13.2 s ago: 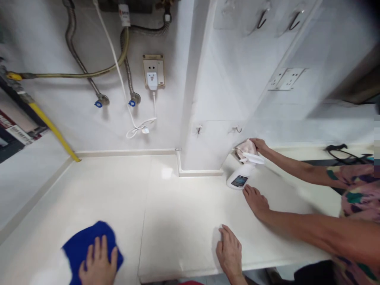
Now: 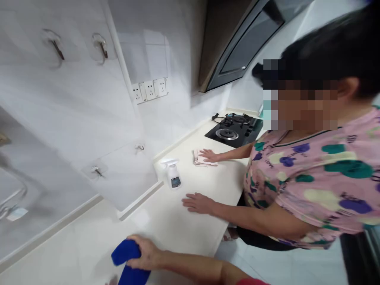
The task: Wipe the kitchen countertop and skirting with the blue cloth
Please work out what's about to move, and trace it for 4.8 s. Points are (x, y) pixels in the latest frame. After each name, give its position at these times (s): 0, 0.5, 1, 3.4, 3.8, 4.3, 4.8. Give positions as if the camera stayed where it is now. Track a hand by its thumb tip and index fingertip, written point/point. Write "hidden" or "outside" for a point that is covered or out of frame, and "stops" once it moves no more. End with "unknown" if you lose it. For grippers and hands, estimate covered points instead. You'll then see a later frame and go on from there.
blue cloth: (131, 263) (145, 264) outside (124, 236) (123, 236) (137, 246) (150, 220)
right hand: (126, 269)/(128, 240) (144, 258)/(151, 243) (192, 248)/(187, 249) unknown

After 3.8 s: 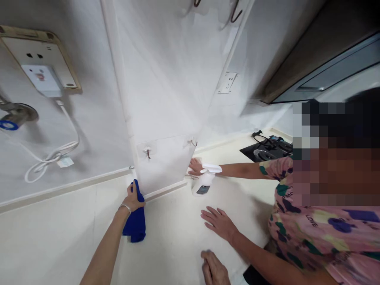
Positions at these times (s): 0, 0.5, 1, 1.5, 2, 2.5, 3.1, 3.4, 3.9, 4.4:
blue cloth: (136, 215) (148, 233) (168, 213) (174, 202) (180, 197) (176, 199) (140, 222) (139, 223) (141, 225) (131, 228)
left hand: (144, 201)/(134, 181) (148, 214)/(143, 201) (165, 206)/(165, 192) (172, 192)/(181, 183) (184, 185)/(190, 178) (176, 190)/(184, 182) (136, 215)/(134, 204) (134, 219)/(130, 209) (134, 219)/(131, 209) (113, 228)/(114, 216)

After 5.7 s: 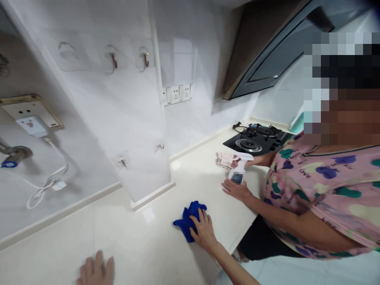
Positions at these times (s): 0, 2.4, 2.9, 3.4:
blue cloth: (190, 221) (166, 193) (136, 218) (149, 238)
right hand: (192, 229)/(190, 216) (156, 201)/(158, 191) (134, 238)/(124, 229) (155, 239)/(151, 229)

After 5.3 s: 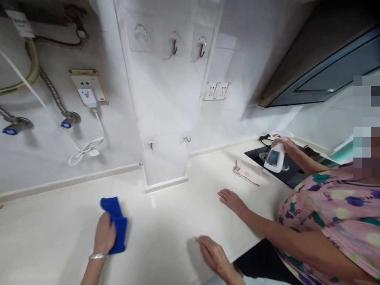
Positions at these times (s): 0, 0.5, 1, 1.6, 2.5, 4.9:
blue cloth: hidden (128, 213) (130, 185) (130, 182) (145, 248) (99, 188)
right hand: (205, 246)/(196, 242) (205, 244)/(200, 241) (208, 230)/(205, 225) (215, 207)/(210, 206) (204, 246)/(203, 244) unknown

